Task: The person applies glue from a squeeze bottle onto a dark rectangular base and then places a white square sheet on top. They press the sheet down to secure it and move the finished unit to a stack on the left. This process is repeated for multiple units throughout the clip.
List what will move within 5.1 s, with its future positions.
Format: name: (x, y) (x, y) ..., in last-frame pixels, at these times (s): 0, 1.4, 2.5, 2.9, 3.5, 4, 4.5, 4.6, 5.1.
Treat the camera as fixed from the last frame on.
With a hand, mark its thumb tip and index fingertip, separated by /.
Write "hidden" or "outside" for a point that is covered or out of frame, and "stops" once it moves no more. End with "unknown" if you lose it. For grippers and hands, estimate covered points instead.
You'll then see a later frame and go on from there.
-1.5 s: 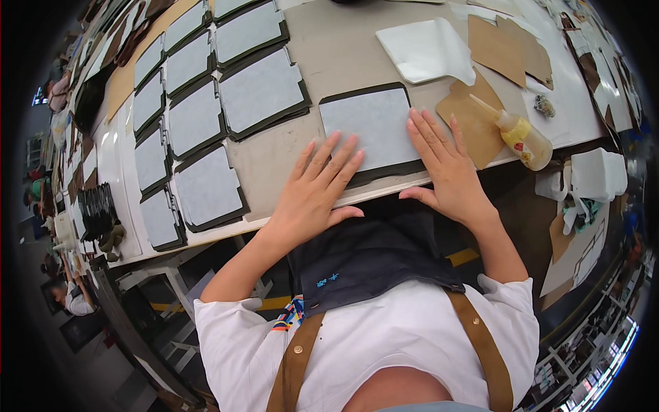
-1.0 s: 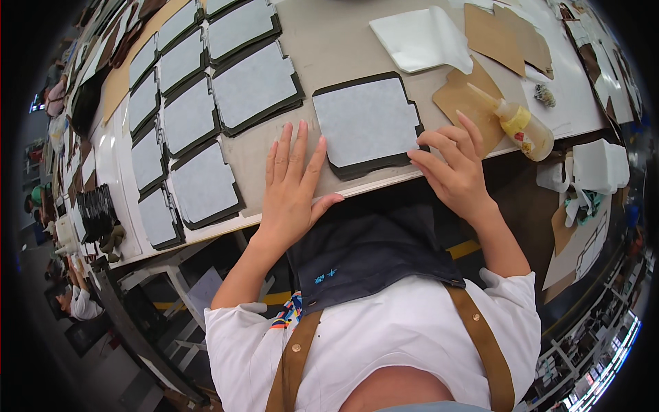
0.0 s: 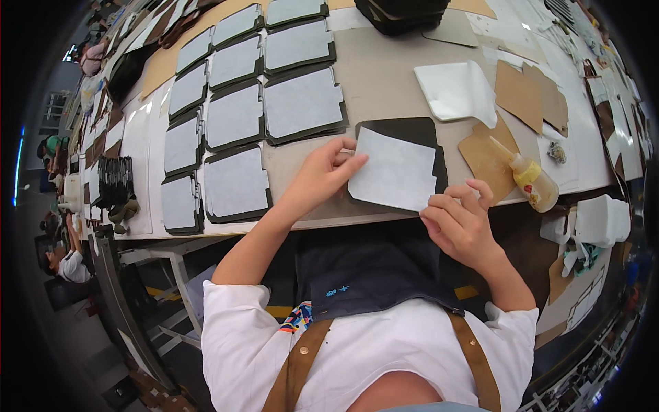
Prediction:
glue squeeze bottle with yellow label: (532, 181) (534, 175) (507, 160) (497, 159) (494, 159) (485, 162) (449, 158) (440, 156) (420, 129)
dark base with white sheet attached: (393, 172) (304, 105) stops
left hand: (363, 156)/(360, 157) (310, 86)/(320, 67) (363, 191)/(370, 168) (363, 191)/(371, 169) (358, 188)/(365, 171) unknown
right hand: (430, 217)/(429, 211) (534, 183)/(546, 172) (509, 175)/(541, 152) (501, 171)/(535, 150) (499, 171)/(534, 151) (487, 174)/(526, 152) (450, 174)/(494, 142) (441, 173)/(486, 138) (440, 149)/(471, 98)

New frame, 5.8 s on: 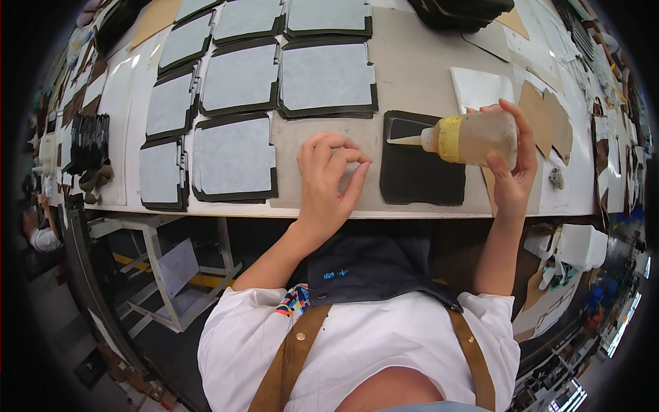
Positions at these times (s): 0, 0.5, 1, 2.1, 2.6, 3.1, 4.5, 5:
glue squeeze bottle with yellow label: (471, 139) (473, 176) (537, 151) (528, 168) (529, 184) (524, 185) (479, 250) (441, 243)
left hand: (359, 166)/(362, 161) (359, 167)/(361, 161) (356, 166)/(359, 161) (354, 165)/(357, 159) (355, 165)/(355, 159) (352, 164)/(354, 158) (354, 162)/(354, 158) (348, 160)/(349, 150)
right hand: (488, 156)/(501, 101) (502, 192)/(503, 126) (555, 162)/(562, 133) (540, 184)/(557, 142) (543, 202)/(555, 153) (538, 204)/(550, 154) (474, 274)/(522, 253) (433, 274)/(494, 242)

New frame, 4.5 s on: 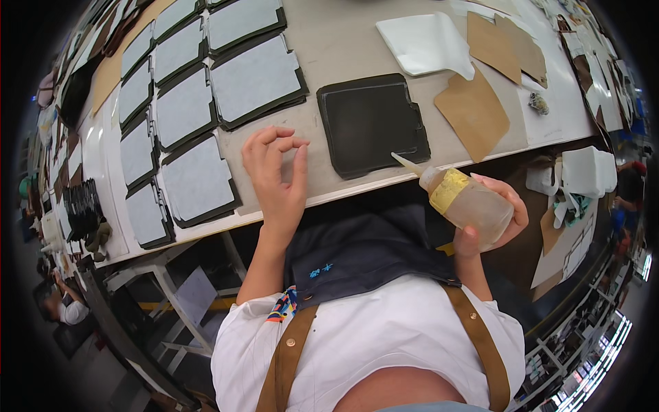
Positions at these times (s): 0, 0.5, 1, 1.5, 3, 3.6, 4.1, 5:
glue squeeze bottle with yellow label: (465, 203) (417, 206) (511, 140) stops
white square sheet: (423, 44) (423, 44) (423, 44) (426, 43) (383, 147) (378, 124) (375, 122) (370, 122)
left hand: (303, 150)/(301, 145) (296, 149)/(293, 140) (290, 150)/(290, 141) (288, 149)/(288, 140) (340, 132)/(349, 149) (349, 138)/(333, 98) (349, 135)/(338, 110) (348, 136)/(334, 113)
right hand: (462, 231)/(515, 194) (411, 242)/(472, 190) (540, 154)/(537, 138) (472, 68)/(467, 58) (415, 138)/(413, 129) (411, 114)/(419, 115) (405, 111)/(415, 113) (408, 114)/(408, 100)

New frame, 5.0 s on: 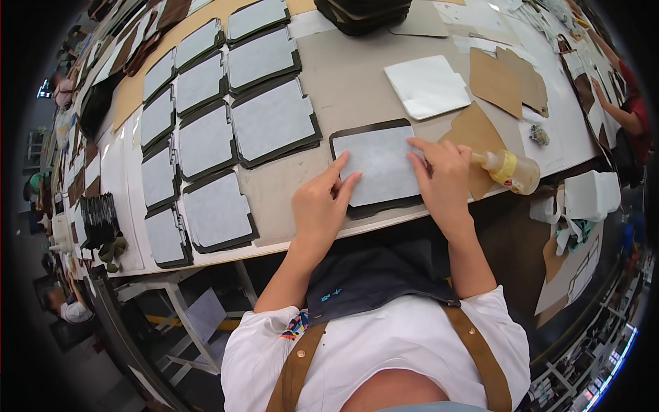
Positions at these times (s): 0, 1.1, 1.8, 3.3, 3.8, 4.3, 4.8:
dark rectangular base: (378, 167) (378, 167) (378, 167) (378, 167) (378, 172) (369, 185) (259, 56)
white square sheet: (378, 165) (376, 165) (376, 165) (376, 165) (378, 165) (371, 178) (259, 54)
left hand: (358, 177)/(345, 155) (359, 185)/(346, 143) (369, 238)/(364, 184) (349, 218)/(343, 189) (339, 216)/(332, 194) (338, 177)/(336, 171) (229, 57)/(231, 57)
right hand: (413, 156)/(413, 143) (403, 165)/(406, 129) (393, 231)/(405, 175) (402, 206)/(405, 192) (399, 200)/(403, 198) (408, 208)/(411, 200) (420, 180)/(421, 171)

